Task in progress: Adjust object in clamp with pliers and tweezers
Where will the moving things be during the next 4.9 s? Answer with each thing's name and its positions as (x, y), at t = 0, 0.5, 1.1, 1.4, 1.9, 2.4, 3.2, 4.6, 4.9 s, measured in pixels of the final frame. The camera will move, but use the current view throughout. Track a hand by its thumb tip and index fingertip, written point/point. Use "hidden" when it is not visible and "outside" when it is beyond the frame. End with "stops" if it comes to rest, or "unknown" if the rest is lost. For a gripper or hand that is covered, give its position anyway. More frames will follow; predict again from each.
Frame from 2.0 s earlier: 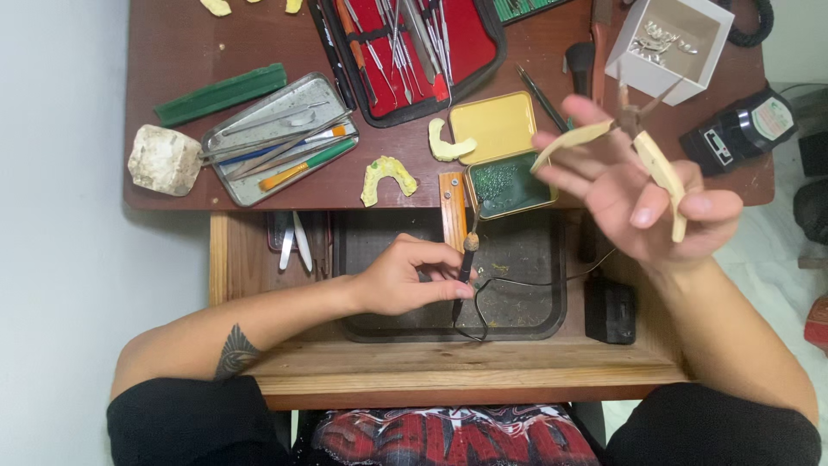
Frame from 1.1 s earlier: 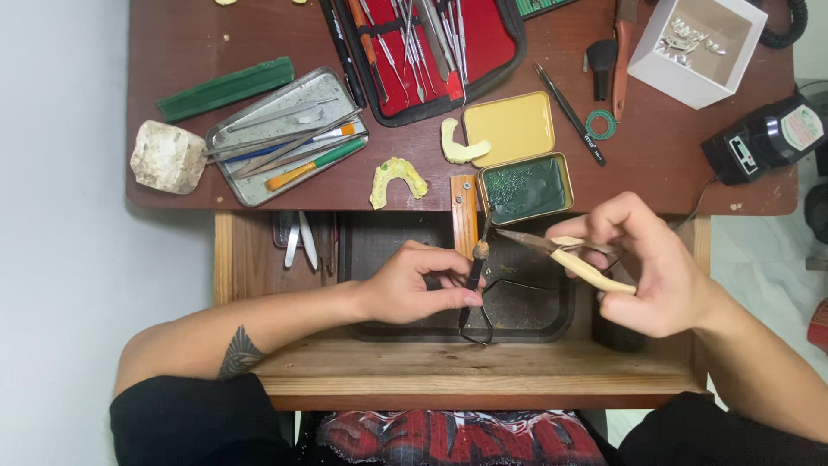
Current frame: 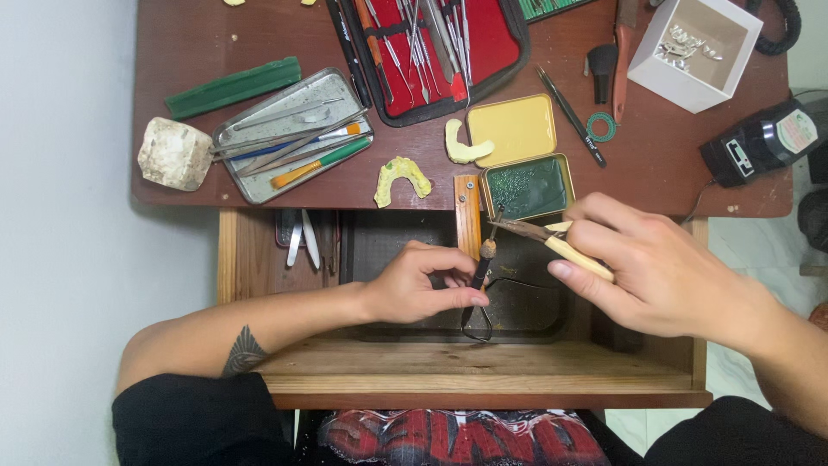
left hand: (482, 303)/(468, 289) (487, 307)/(470, 293) (483, 297)/(491, 286) (485, 301)/(491, 289) (488, 307)/(471, 296) (489, 309)/(470, 297) (486, 301)/(492, 296) (485, 302)/(496, 296) (490, 313)/(482, 305)
right hand: (560, 267)/(588, 266) (562, 266)/(594, 274) (564, 261)/(597, 264) (567, 262)/(603, 268) (564, 262)/(606, 268) (563, 260)/(596, 265) (565, 263)/(595, 268) (569, 263)/(596, 270) (571, 259)/(605, 269)

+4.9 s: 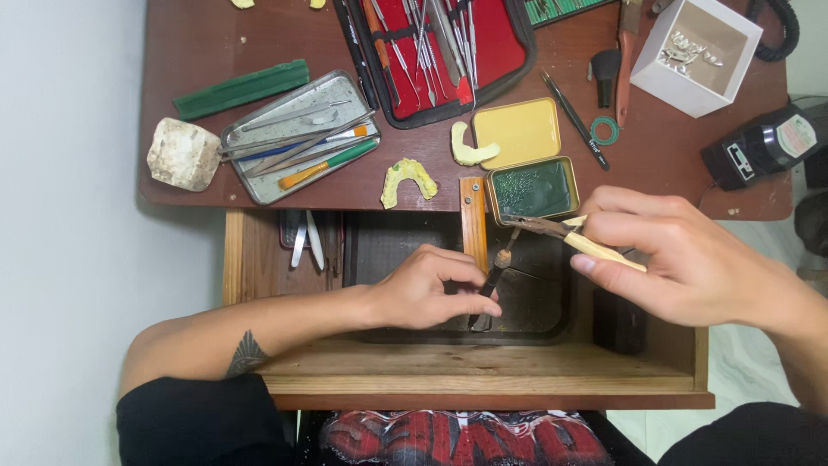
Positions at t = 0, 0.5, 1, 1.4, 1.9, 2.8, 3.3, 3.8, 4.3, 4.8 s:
left hand: (497, 313)/(489, 305) (500, 310)/(478, 304) (502, 322)/(490, 303) (497, 305)/(500, 300) (499, 305)/(493, 301) (487, 296)/(501, 291) (492, 306)/(491, 294) (493, 315)/(485, 298) (497, 317)/(487, 308) (492, 307)/(502, 301)

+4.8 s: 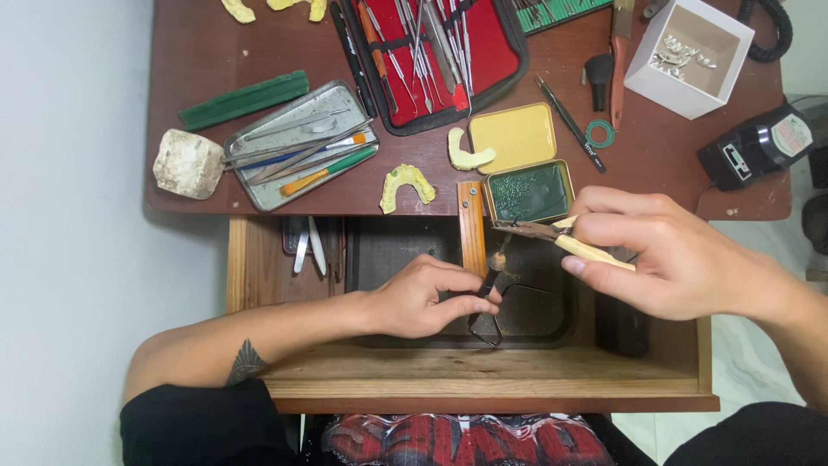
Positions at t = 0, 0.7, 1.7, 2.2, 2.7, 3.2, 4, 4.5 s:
pliers with pale yellow handles: (561, 236) (571, 239) (590, 242) stops
left hand: (489, 309)/(499, 302) (497, 323)/(489, 310) stops
right hand: (571, 262)/(606, 266) (581, 268)/(623, 269) (606, 270)/(641, 273) (601, 273)/(644, 272) (601, 271)/(643, 270) (601, 266)/(639, 269) (592, 265)/(631, 271) (593, 268)/(627, 274)

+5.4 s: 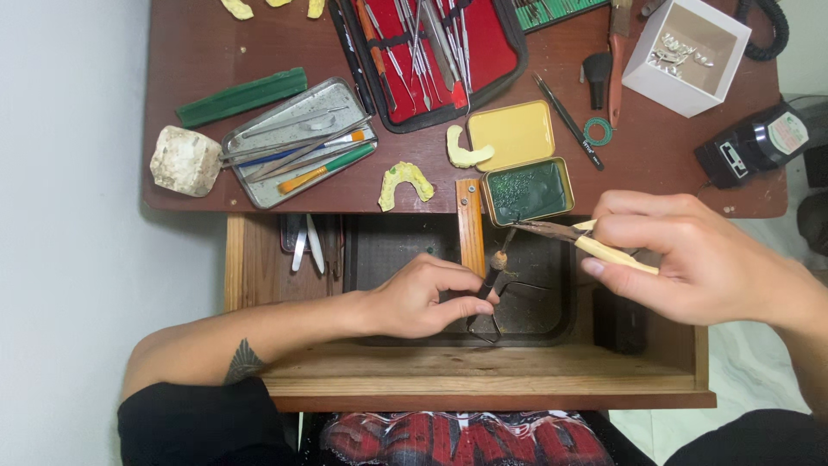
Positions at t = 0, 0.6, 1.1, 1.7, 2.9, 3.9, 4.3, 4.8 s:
pliers with pale yellow handles: (582, 237) (558, 246) (545, 248) (500, 258) (496, 256) (496, 255) (497, 256) (507, 258)
black corded electric wax pen: (490, 278) (489, 274) (485, 274) (448, 288) (445, 283) (440, 280) (441, 280) (443, 274)
left hand: (489, 309)/(494, 300) (488, 305)/(495, 302) (487, 321)/(450, 320) (449, 321)/(454, 327) (443, 324)/(447, 329) (445, 290)/(445, 282) (446, 289)/(449, 284) (454, 285)/(446, 277)
right hand: (591, 262)/(630, 272) (567, 271)/(603, 274) (550, 265)/(574, 282) (505, 272)/(527, 289) (500, 269)/(523, 287) (499, 266)/(525, 285) (499, 267)/(524, 285) (514, 278)/(535, 286)

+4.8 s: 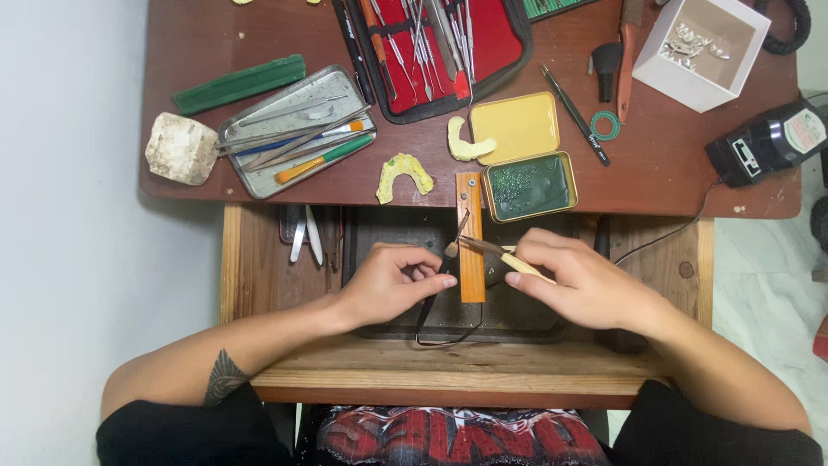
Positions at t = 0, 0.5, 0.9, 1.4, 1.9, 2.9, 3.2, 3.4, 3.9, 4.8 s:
pliers with pale yellow handles: (507, 256) (550, 249) (546, 254) (548, 258) (546, 252) (547, 253) (542, 254) (539, 256) stops
left hand: (452, 282)/(445, 273) (459, 294)/(458, 283) (457, 293)/(459, 280) (452, 288)/(454, 283) (459, 300)/(452, 285) (458, 293)/(457, 278) (458, 294)/(459, 276) (459, 294)/(459, 278) (458, 295)/(458, 278) (453, 285)/(452, 279)
right hand: (513, 276)/(535, 285) (556, 272)/(576, 277) (550, 275)/(583, 280) (554, 280)/(597, 283) (549, 270)/(576, 282) (551, 279)/(576, 282) (547, 281)/(573, 284) (543, 280)/(570, 285) (536, 282)/(556, 285) (530, 277)/(555, 291)

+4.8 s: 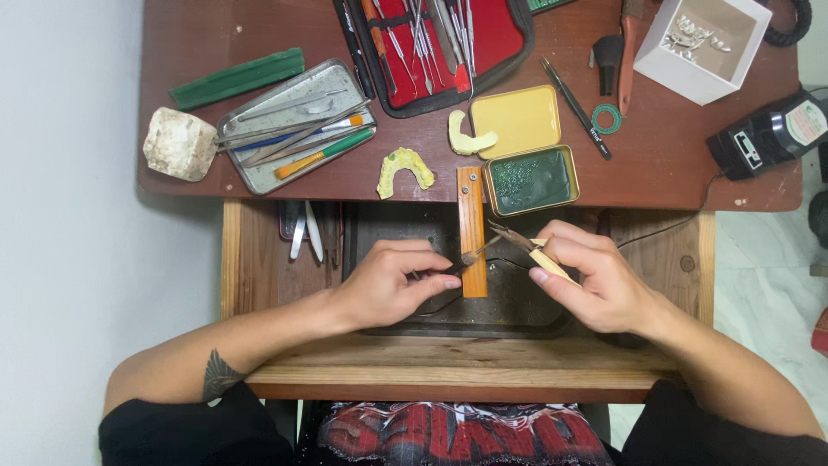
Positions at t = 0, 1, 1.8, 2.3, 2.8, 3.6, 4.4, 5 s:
pliers with pale yellow handles: (536, 251) (529, 254) (501, 250) (500, 249) (501, 249) (517, 240) (520, 252) (532, 254)
black corded electric wax pen: (454, 268) (460, 270) (444, 264) (443, 263) (443, 262) (441, 257) (448, 273) (451, 280)
left hand: (455, 278)/(453, 273) (456, 275)/(467, 288) (443, 276)/(451, 281) (442, 275)/(448, 278) (440, 272)/(448, 285) (441, 270)/(451, 265) (454, 288)/(456, 277) (442, 278)/(465, 293)
right hand: (532, 270)/(557, 284) (525, 276)/(552, 281) (502, 263)/(523, 283) (500, 261)/(519, 285) (501, 261)/(520, 285) (516, 261)/(540, 273) (520, 271)/(547, 285) (529, 273)/(558, 289)

